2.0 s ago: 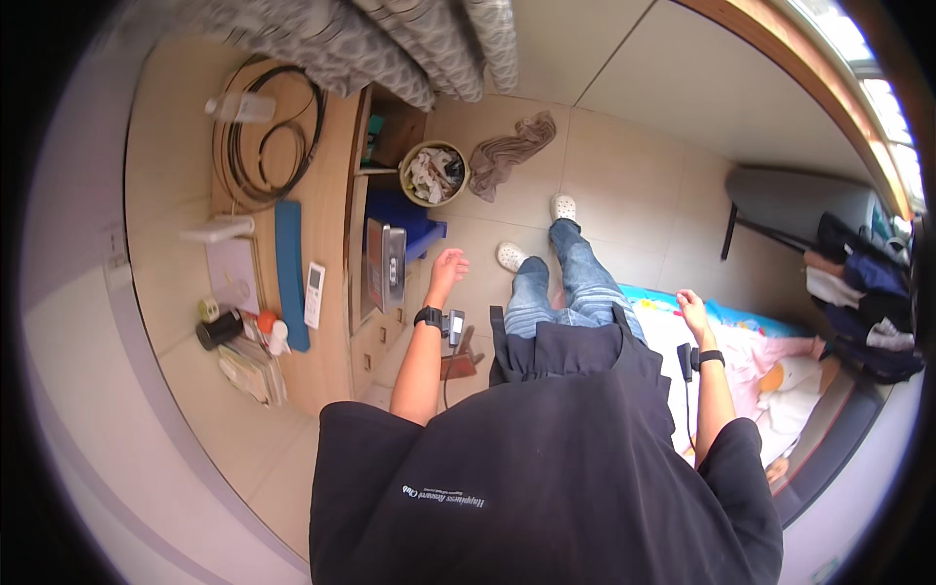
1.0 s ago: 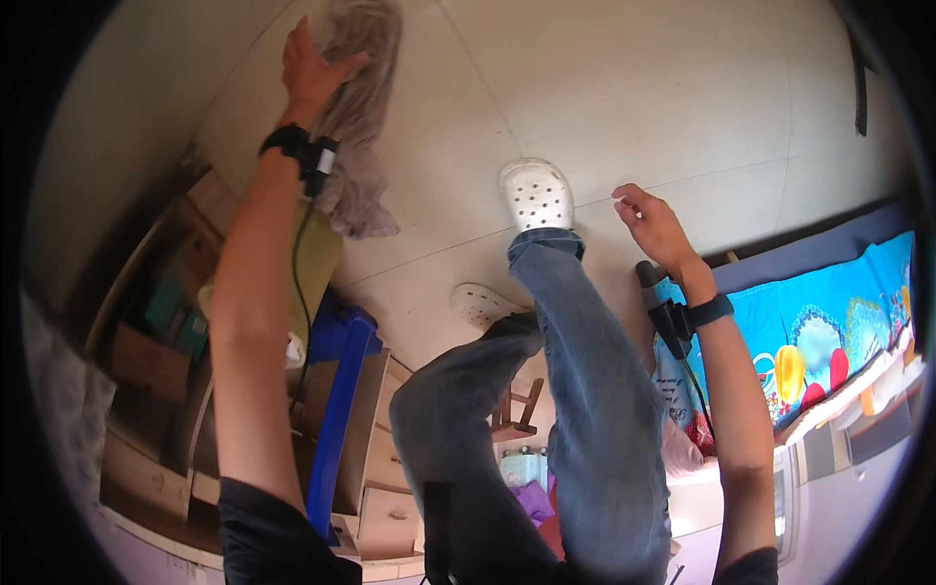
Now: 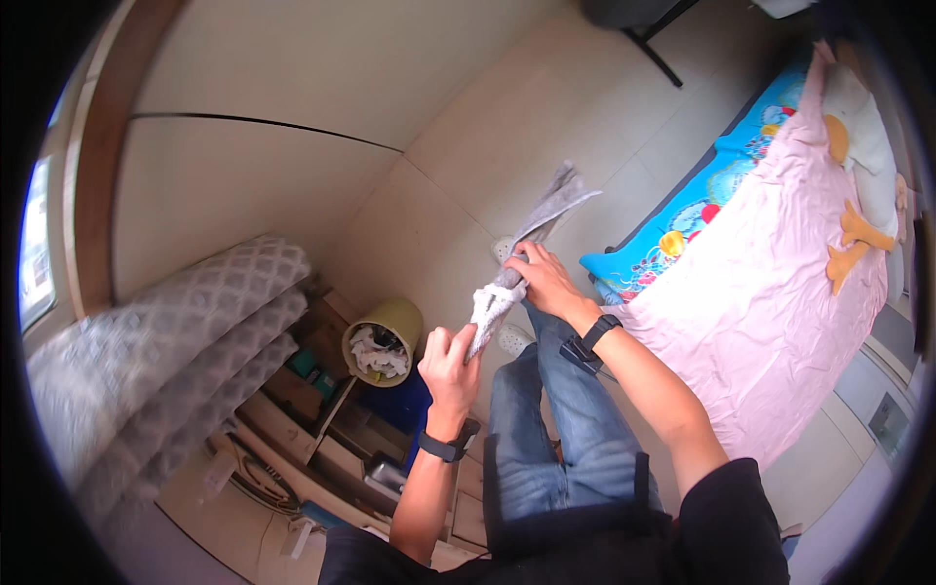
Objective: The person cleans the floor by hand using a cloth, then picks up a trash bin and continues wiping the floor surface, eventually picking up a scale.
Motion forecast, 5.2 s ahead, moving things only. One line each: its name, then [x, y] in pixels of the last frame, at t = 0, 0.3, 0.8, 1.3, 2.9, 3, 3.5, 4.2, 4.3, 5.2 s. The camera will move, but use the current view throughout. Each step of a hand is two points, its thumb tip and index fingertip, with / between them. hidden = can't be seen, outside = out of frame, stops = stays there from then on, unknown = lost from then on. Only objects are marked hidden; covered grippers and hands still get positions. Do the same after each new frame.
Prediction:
gray cleaning cloth: [510, 275] [513, 328] [555, 285] [569, 220] [616, 54] [605, 57] [512, 178] [452, 213] [459, 215] [514, 268]
left hand: [478, 342]/[470, 328] [426, 407]/[410, 402] [435, 317]/[431, 298] [413, 242]/[430, 209] [559, 40]/[508, 36] [544, 50]/[495, 49] [466, 304]/[446, 323] [436, 350]/[418, 350] [426, 351]/[407, 341] [410, 337]/[409, 331]
right hand: [521, 289]/[504, 262] [592, 301]/[575, 285] [623, 315]/[633, 291] [666, 255]/[653, 236] [710, 65]/[712, 84] [704, 63]/[708, 82] [609, 50]/[603, 55] [543, 80]/[535, 82] [547, 87]/[537, 88] [610, 207]/[598, 200]

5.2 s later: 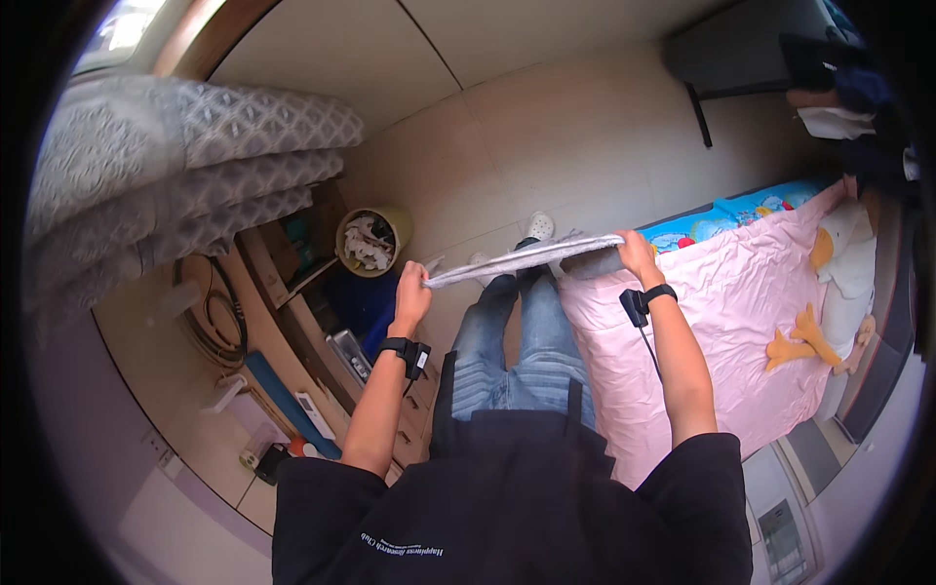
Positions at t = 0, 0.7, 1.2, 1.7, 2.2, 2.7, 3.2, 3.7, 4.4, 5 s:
gray cleaning cloth: [526, 257] [547, 178] [571, 187] [630, 166] [629, 155] [639, 152] [639, 149] [634, 141] [641, 155] [558, 170]
left hand: [418, 280]/[420, 275] [471, 236]/[478, 221] [538, 194]/[546, 172] [623, 159]/[636, 146] [620, 154]/[629, 144] [623, 155]/[633, 146] [624, 155]/[634, 146] [622, 154]/[631, 146] [632, 146]/[642, 139] [524, 167]/[539, 159]
right hand: [623, 240]/[615, 230] [589, 219]/[596, 208] [628, 202]/[638, 224] [687, 189]/[700, 203] [639, 163]/[651, 154] [682, 139]/[697, 146] [675, 128]/[690, 129] [646, 144]/[651, 133] [634, 187]/[649, 188] [574, 204]/[602, 204]

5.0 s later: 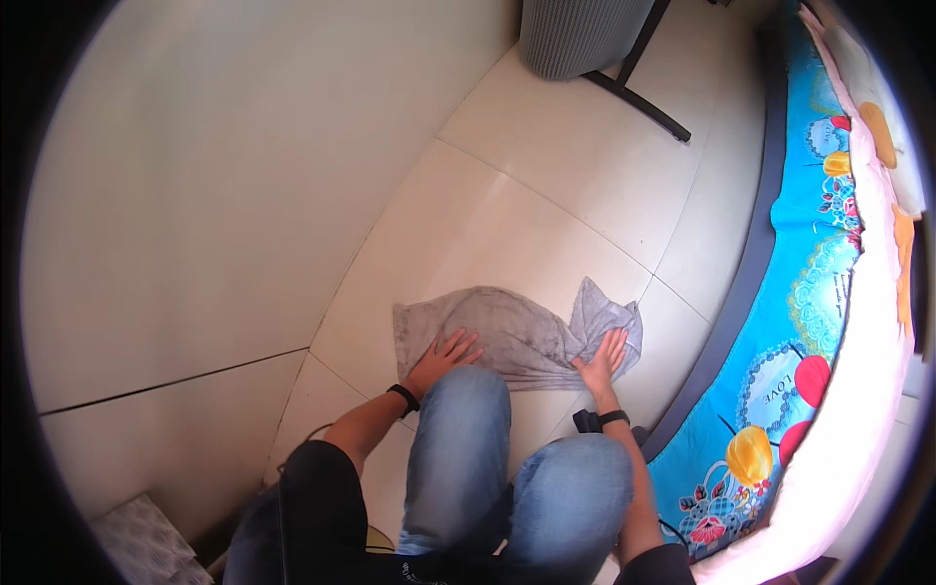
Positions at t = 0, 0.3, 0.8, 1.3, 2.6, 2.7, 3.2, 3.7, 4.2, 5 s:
gray cleaning cloth: [519, 336] [527, 313] [511, 184] [478, 176] [494, 291] [486, 268] [463, 297] [503, 259] [489, 226] [481, 234]
left hand: [468, 373]/[481, 347] [471, 334]/[483, 300] [477, 211]/[476, 178] [473, 204]/[471, 174] [452, 352]/[454, 315] [453, 330]/[454, 291] [453, 341]/[456, 304] [453, 316]/[460, 278] [445, 278]/[452, 241] [445, 276]/[453, 241]
right hand: [572, 362]/[611, 330] [593, 295]/[639, 274] [560, 113]/[588, 93] [464, 123]/[474, 96] [532, 216]/[578, 178] [528, 186]/[565, 150] [481, 288]/[464, 242] [558, 185]/[557, 147] [541, 173]/[525, 138] [533, 179]/[521, 145]

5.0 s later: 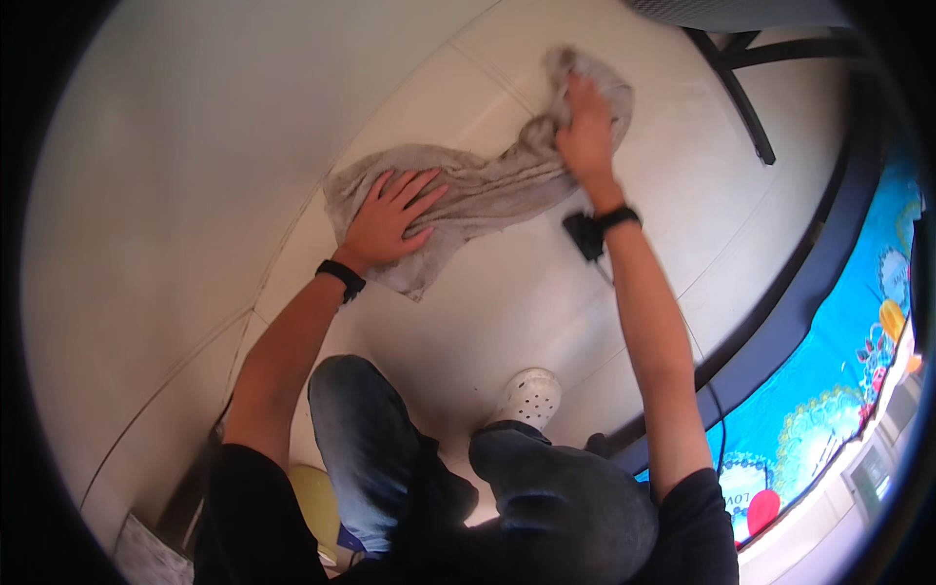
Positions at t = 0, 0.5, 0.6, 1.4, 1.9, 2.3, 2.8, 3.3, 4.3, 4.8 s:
gray cleaning cloth: [490, 187] [533, 271] [577, 291] [507, 163] [396, 368] [419, 316] [644, 177] [660, 347] [633, 295] [648, 265]
left hand: [430, 232]/[450, 189] [485, 298]/[509, 253] [542, 316]/[570, 279] [458, 163]/[460, 121] [334, 386]/[317, 359] [339, 310]/[324, 272] [639, 132]/[641, 89] [651, 358]/[675, 346] [609, 287]/[639, 275] [636, 273]/[665, 252]
right hand: [578, 131]/[579, 83] [596, 318]/[641, 307] [625, 327]/[665, 327] [571, 246]/[610, 215] [432, 382]/[408, 345] [491, 351]/[506, 302] [565, 336]/[594, 301] [603, 376]/[619, 366] [695, 277]/[714, 269] [759, 266]/[756, 271]

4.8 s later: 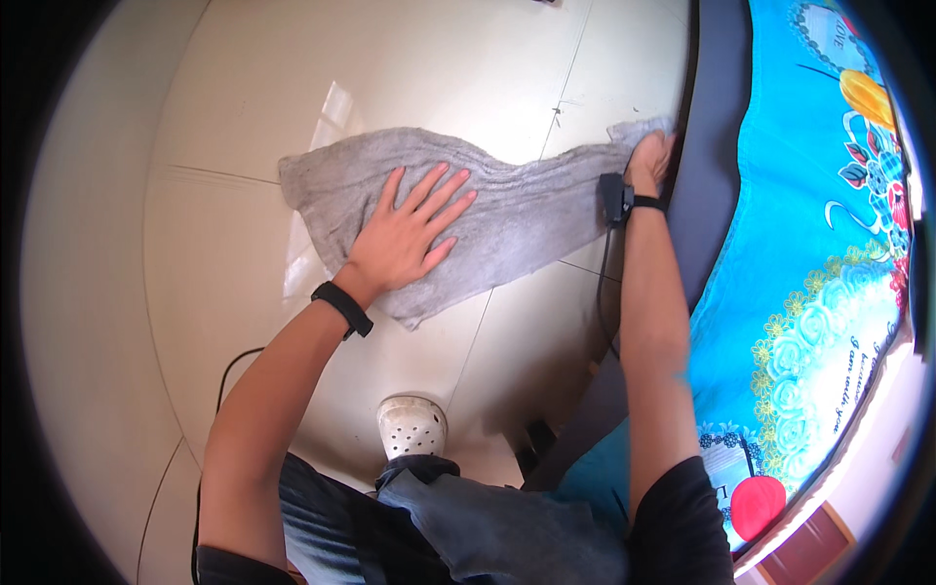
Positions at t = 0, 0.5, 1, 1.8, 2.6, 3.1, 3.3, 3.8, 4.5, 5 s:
gray cleaning cloth: [490, 212] [478, 223] [501, 210] [497, 202] [487, 213] [448, 232] [436, 279] [451, 248] [323, 218] [257, 244]
right hand: [657, 131]/[661, 139] [547, 173]/[528, 140] [659, 125]/[673, 112] [635, 84]/[652, 61] [587, 147]/[590, 110] [491, 160]/[488, 124] [490, 251]/[495, 213] [554, 112]/[580, 95] [450, 74]/[507, 69] [240, 173]/[228, 145]

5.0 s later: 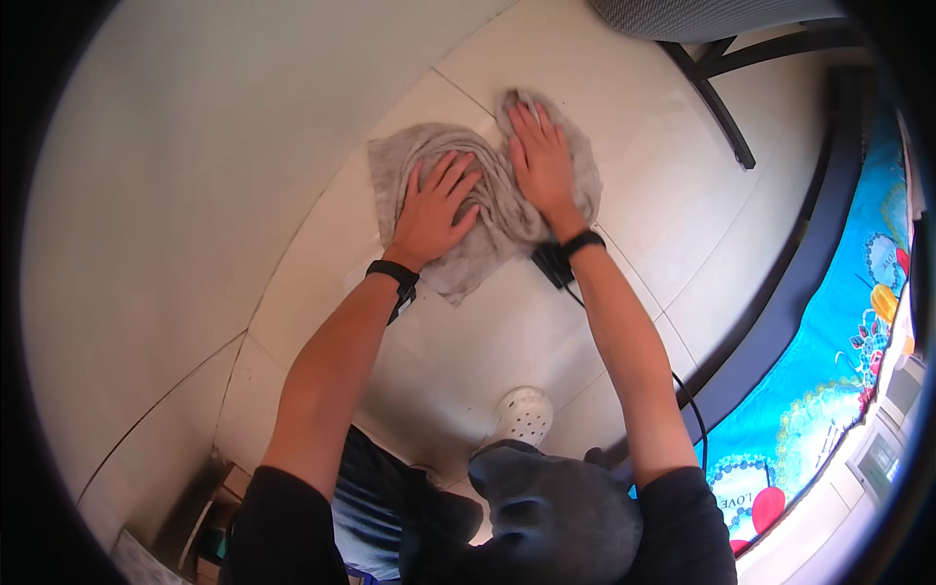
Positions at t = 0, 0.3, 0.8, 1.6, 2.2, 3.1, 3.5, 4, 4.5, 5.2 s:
gray cleaning cloth: [497, 205] [516, 239] [467, 207] [379, 365] [373, 354] [302, 385] [291, 417] [317, 418] [288, 378] [376, 428]
left hand: [471, 208]/[477, 167] [475, 241]/[492, 204] [422, 219]/[413, 171] [358, 389]/[330, 359] [380, 414]/[344, 396] [303, 418]/[272, 422] [309, 420]/[277, 423] [296, 424]/[273, 437] [299, 391]/[266, 382] [415, 466]/[377, 454]
right hand: [514, 141]/[515, 111] [560, 248]/[570, 217] [546, 247]/[593, 216] [438, 311]/[442, 259] [453, 307]/[459, 259] [295, 309]/[297, 254] [272, 391]/[244, 379] [357, 398]/[335, 373] [348, 391]/[333, 362] [366, 398]/[353, 345]

